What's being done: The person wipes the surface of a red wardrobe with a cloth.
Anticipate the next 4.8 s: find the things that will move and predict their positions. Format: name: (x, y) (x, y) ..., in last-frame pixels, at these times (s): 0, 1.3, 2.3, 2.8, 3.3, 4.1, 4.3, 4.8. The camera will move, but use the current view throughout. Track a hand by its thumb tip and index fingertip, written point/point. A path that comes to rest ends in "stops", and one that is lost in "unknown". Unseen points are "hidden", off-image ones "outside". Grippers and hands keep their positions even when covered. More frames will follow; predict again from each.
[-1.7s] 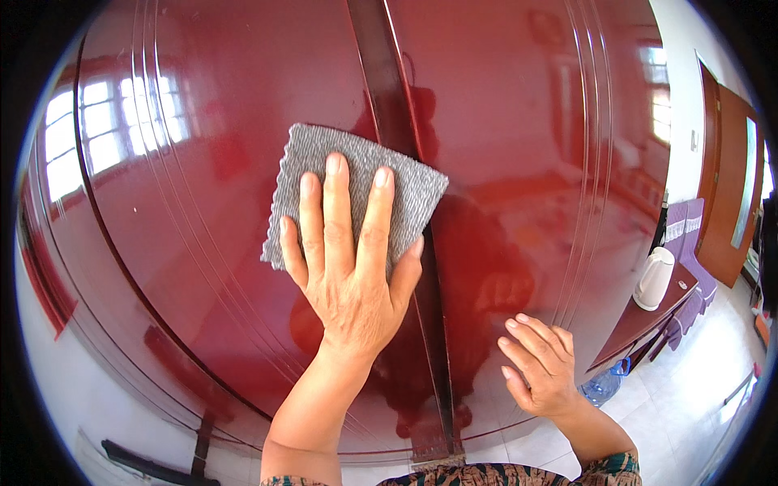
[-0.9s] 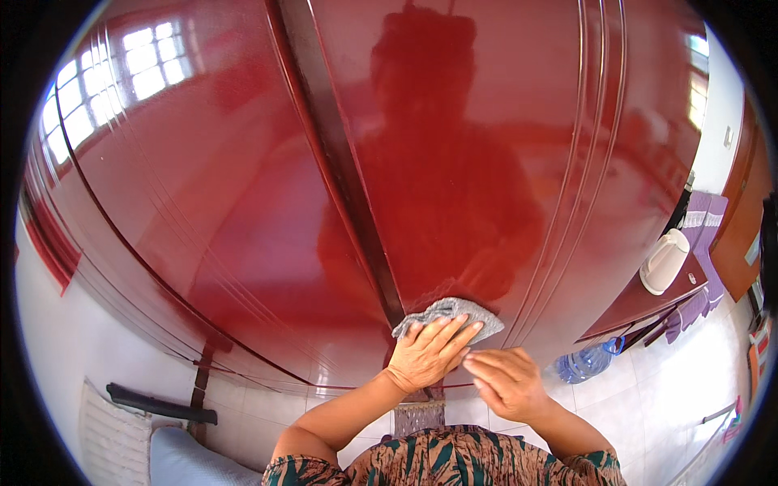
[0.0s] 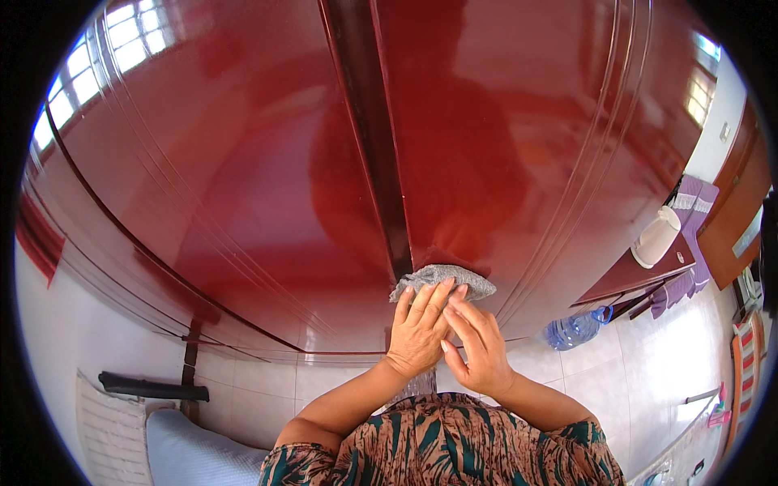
gray cleaning cloth: (442, 286) (467, 274) (465, 332) (439, 335) (432, 338) (534, 322) (501, 329) (440, 328)
left hand: (450, 322)/(458, 288) (314, 451)/(313, 449) (323, 449)/(321, 446) (377, 385)/(383, 378) (420, 339)/(422, 346) (517, 325)/(519, 329) (483, 332)/(484, 333) (444, 347)/(440, 340)
right hand: (447, 341)/(449, 308) (439, 291)/(453, 265) (455, 353)/(459, 328) (441, 352)/(431, 331) (433, 345)/(431, 343) (540, 325)/(539, 324) (501, 334)/(499, 332) (448, 339)/(437, 328)

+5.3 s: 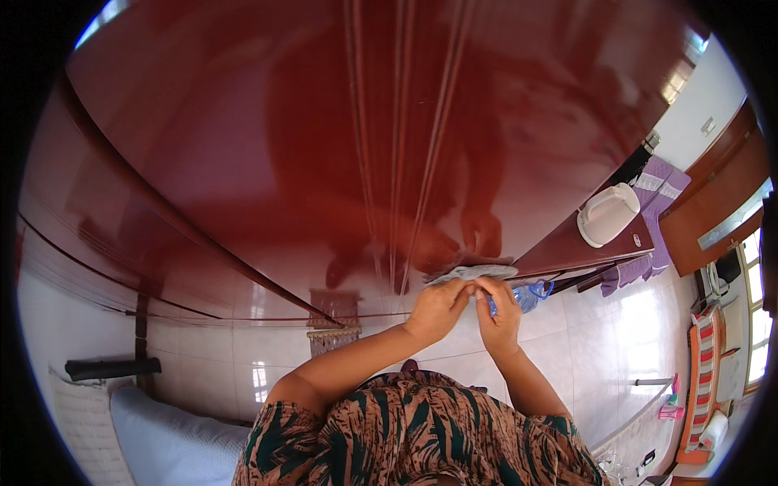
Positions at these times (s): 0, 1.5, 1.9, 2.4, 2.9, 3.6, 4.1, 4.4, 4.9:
gray cleaning cloth: (474, 275) (433, 272) (512, 253) (318, 264) (341, 252) (474, 229) (241, 236) (304, 209) (555, 202)
left hand: (469, 291)/(470, 284) (417, 300)/(429, 274) (474, 291)/(499, 259) (326, 303)/(302, 274) (345, 294)/(324, 257) (439, 279)/(456, 236) (274, 281)/(228, 252) (311, 264)/(281, 221) (516, 250)/(546, 203)
right hand: (479, 293)/(478, 279) (448, 290)/(451, 268) (500, 270)/(517, 252) (331, 292)/(308, 270) (351, 284)/(335, 260) (459, 254)/(471, 227) (255, 271)/(226, 241) (310, 253)/(294, 213) (534, 248)/(562, 209)

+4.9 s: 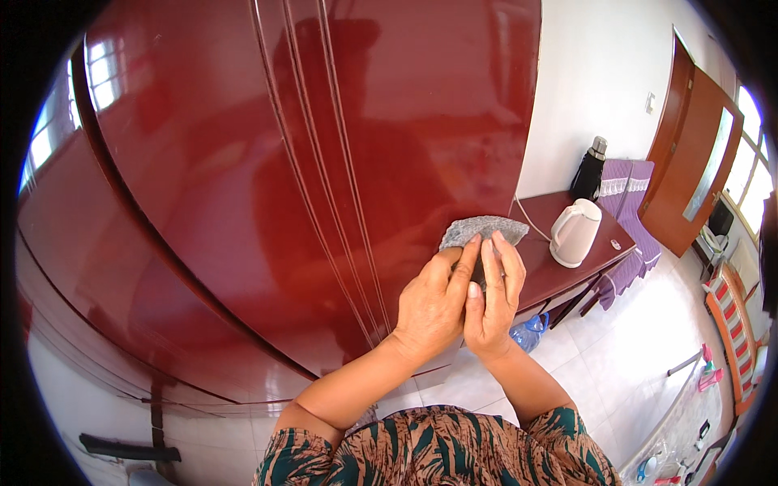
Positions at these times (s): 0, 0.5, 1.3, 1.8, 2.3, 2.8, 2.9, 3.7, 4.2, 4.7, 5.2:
gray cleaning cloth: (481, 238) (471, 241) (234, 266) (501, 143) (193, 205) outside outside (133, 7) outside outside (166, 96)
left hand: (465, 286)/(473, 241) (365, 390)/(371, 371) (307, 440)/(302, 437) (320, 417)/(318, 413) (330, 404)/(328, 400) (338, 398)/(337, 394) (340, 397)/(340, 393) (340, 386)/(341, 382) (345, 381)/(345, 377) (359, 361)/(359, 340) (204, 175)/(151, 137)
right hand: (474, 279)/(487, 241) (472, 249)/(498, 209) (226, 303)/(190, 260) (484, 145)/(553, 119) (185, 258)/(156, 183) outside outside unknown

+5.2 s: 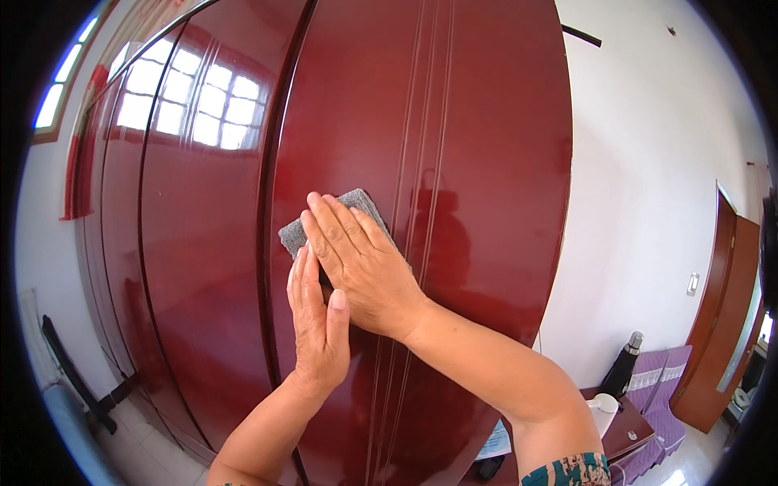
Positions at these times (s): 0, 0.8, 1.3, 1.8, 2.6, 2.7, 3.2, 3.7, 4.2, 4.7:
gray cleaning cloth: (334, 233) (330, 235) (326, 233) (325, 217) (314, 99) (338, 90) (524, 161) (512, 175) (498, 191) (399, 135)
left hand: (342, 298)/(313, 249) (357, 247)/(335, 205) (359, 252)/(332, 205) (355, 238)/(332, 186) (349, 102)/(326, 65) (376, 95)/(350, 56) (560, 200)/(557, 148) (544, 220)/(542, 165) (532, 237)/(529, 178) (436, 157)/(413, 102)
right hand: (322, 270)/(313, 214) (389, 196)/(409, 139) (388, 206)/(409, 151) (388, 210)/(406, 153) (502, 312)/(524, 264) (500, 312)/(523, 265) (495, 314)/(521, 266) (499, 313)/(525, 265) (499, 314)/(525, 267) (500, 318)/(523, 271)

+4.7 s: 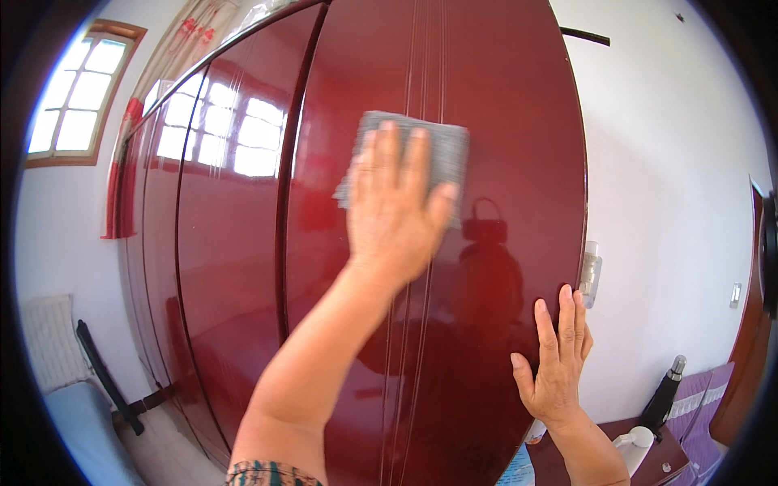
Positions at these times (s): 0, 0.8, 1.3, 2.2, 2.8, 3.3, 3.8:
gray cleaning cloth: (404, 169) (522, 200) (343, 87) (529, 57) (407, 56) (506, 22) (348, 46)
left hand: (444, 188)/(415, 133) (554, 246)/(554, 182) (379, 84)/(348, 57) (566, 68)/(546, 30) (439, 57)/(413, 36) (542, 38)/(524, 7) (379, 43)/(357, 21)
right hand: (519, 354)/(542, 304) (519, 355)/(542, 305) (516, 358)/(541, 308) (510, 371)/(537, 320) (505, 375)/(531, 322) (503, 379)/(526, 329) (516, 372)/(540, 323)

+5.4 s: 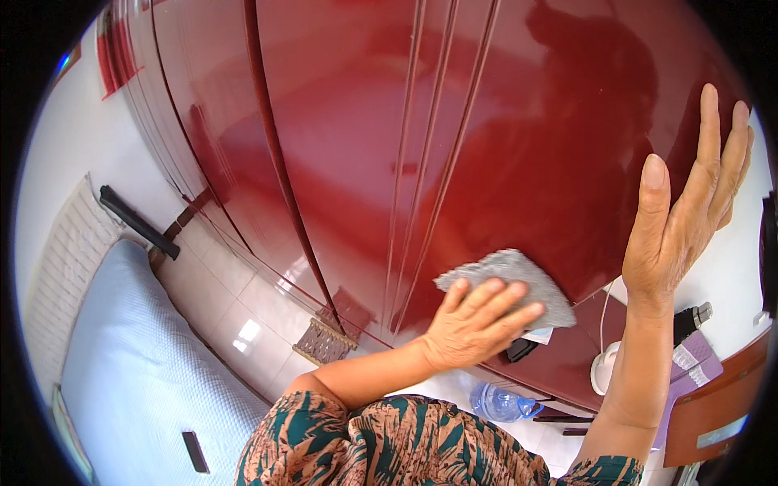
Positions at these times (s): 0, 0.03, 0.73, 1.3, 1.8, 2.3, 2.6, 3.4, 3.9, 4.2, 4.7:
gray cleaning cloth: (506, 292) (493, 289) (452, 310) (364, 276) (422, 276) (337, 162) (366, 143) (285, 58) (625, 140) outside outside
left hand: (509, 324)/(532, 301) (499, 324)/(518, 300) (466, 339)/(466, 312) (400, 296)/(360, 267) (459, 313)/(431, 275) (391, 198)/(343, 145) (422, 189)/(374, 125) (339, 76)/(278, 41) (621, 239)/(672, 175) (595, 80)/outside (504, 54)/outside

